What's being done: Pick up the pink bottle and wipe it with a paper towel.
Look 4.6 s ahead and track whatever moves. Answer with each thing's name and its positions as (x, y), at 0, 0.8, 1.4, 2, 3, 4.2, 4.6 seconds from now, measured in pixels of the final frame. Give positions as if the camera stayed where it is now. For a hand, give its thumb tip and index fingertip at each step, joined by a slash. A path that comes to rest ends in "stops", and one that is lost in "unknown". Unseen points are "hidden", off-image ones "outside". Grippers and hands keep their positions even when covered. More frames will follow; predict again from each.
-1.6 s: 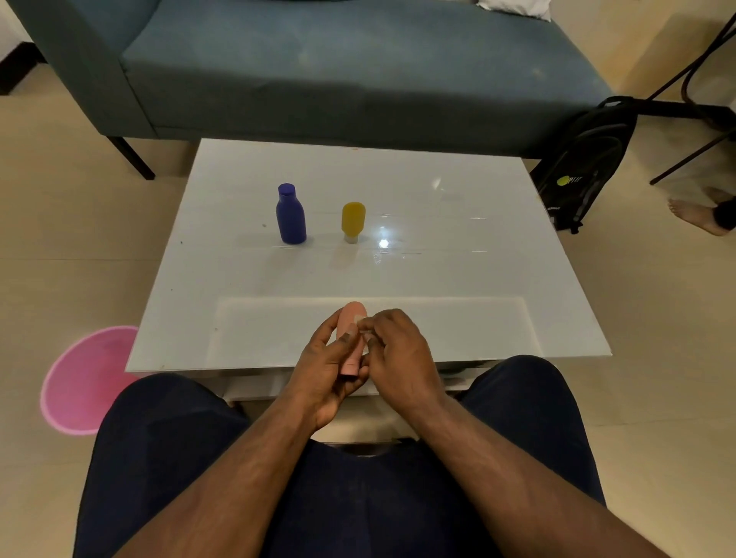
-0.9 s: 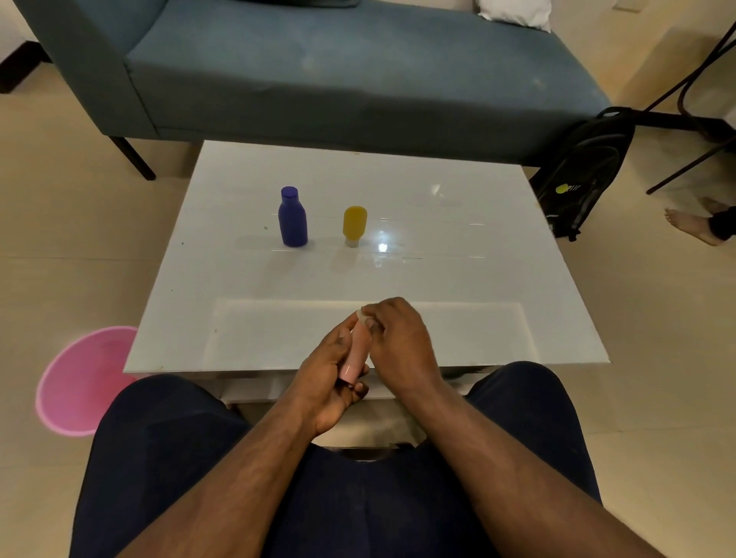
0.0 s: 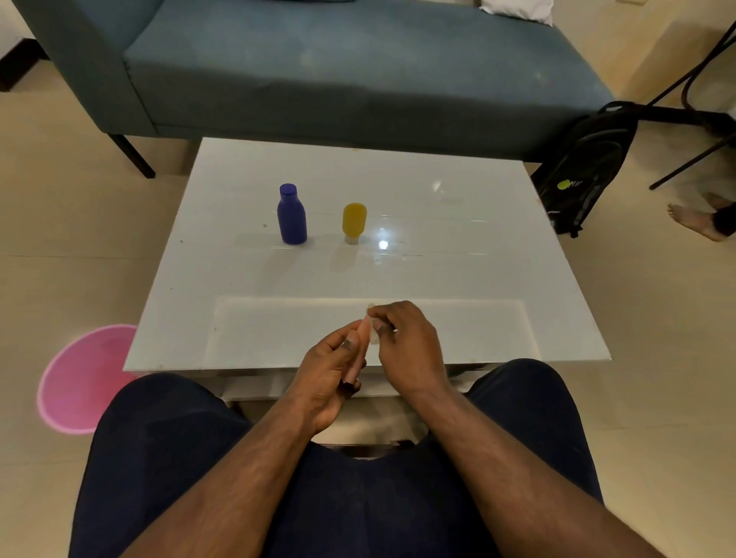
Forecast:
pink bottle: (360, 347) (348, 342) (345, 334) (336, 330) (352, 346) (351, 352) (352, 342)
small white paper towel: (374, 327) (355, 330) (355, 327) hidden (355, 318) (358, 324) (364, 332)
left hand: (358, 335)/(371, 325) (352, 326)/(361, 317) (344, 328)/(340, 310) (340, 329)/(335, 306) (343, 327)/(356, 308) (362, 328)/(366, 318) (347, 336)/(360, 321)
right hand: (381, 318)/(371, 308) (367, 336)/(352, 327) (369, 325)/(359, 319) (354, 367)/(336, 360) (361, 317)/(354, 311) (365, 321)/(354, 309) (365, 332)/(357, 322)

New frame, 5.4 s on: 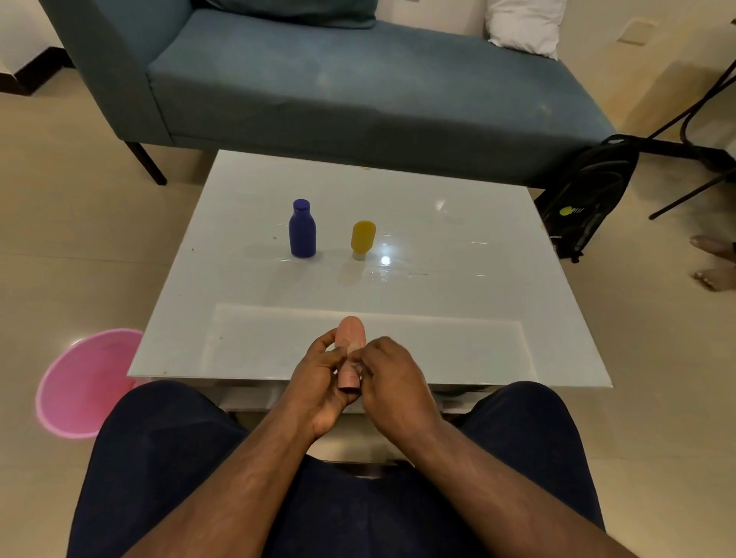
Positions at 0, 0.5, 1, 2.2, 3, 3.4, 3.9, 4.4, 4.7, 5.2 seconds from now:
small white paper towel: (358, 365) (364, 326) (360, 332) (358, 332) (363, 342) (363, 346) (364, 326) (369, 320) (339, 353) (389, 336)
left hand: (347, 348)/(350, 333) (365, 351)/(365, 324) (372, 365)/(379, 342) (354, 353)/(355, 326) (342, 344)/(349, 340) (342, 345)/(334, 330) (343, 333)/(363, 326) (337, 326)/(365, 330) (337, 333)/(366, 337) (349, 341)/(353, 332)
right hand: (360, 368)/(350, 354) (374, 332)/(367, 321) (373, 340)/(361, 324) (366, 341)/(359, 331) (373, 343)/(364, 335) (376, 345)/(367, 336) (369, 328)/(363, 322) (378, 315)/(371, 309) (352, 351)/(342, 343) (397, 333)/(390, 321)

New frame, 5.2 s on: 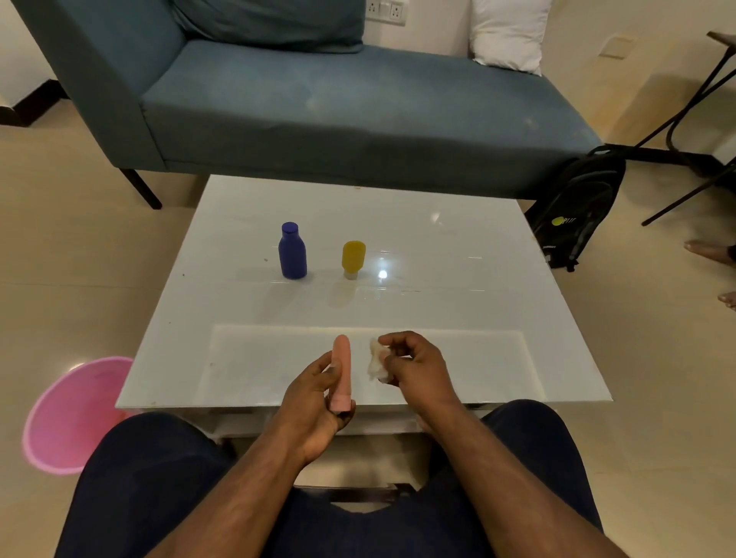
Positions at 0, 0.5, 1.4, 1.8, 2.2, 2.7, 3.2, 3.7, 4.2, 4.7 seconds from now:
pink bottle: (342, 372) (383, 323) (409, 258) stops
small white paper towel: (378, 359) (409, 328) (429, 308) (427, 309) (410, 319) (383, 341) (383, 345) (387, 344) (388, 349) (376, 348)
left hand: (339, 364)/(343, 355) (387, 322)/(374, 306) (406, 261)/(405, 251) (407, 263)/(398, 249) (404, 315)/(407, 317) (376, 336)/(375, 339) (369, 351)/(375, 334) (376, 345)/(377, 345) (372, 337)/(375, 341) (360, 335)/(362, 336)
right hand: (386, 355)/(379, 343) (409, 317)/(409, 309) (437, 307)/(435, 295) (432, 307)/(431, 300) (415, 317)/(417, 313) (398, 343)/(394, 327) (394, 346)/(392, 326) (396, 332)/(395, 314) (389, 344)/(386, 322) (377, 342)/(379, 323)

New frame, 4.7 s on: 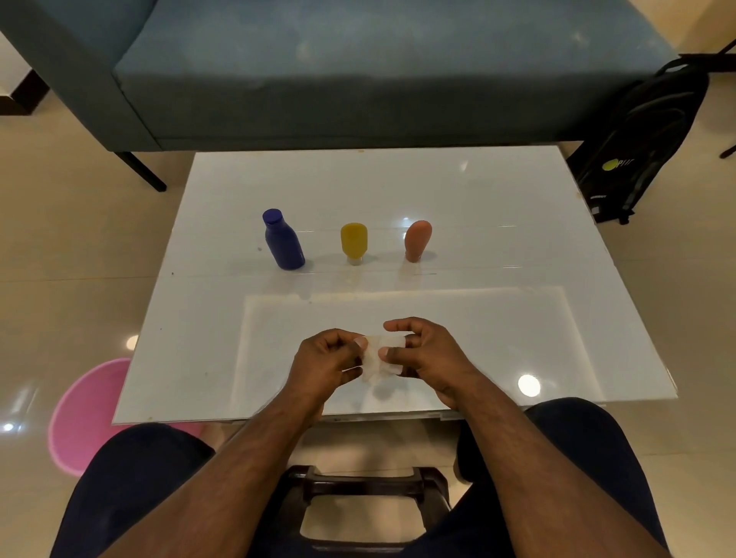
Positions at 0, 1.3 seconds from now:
left hand: (359, 343)/(363, 343) (333, 347)/(310, 304)
right hand: (380, 352)/(382, 327) (387, 351)/(396, 316)

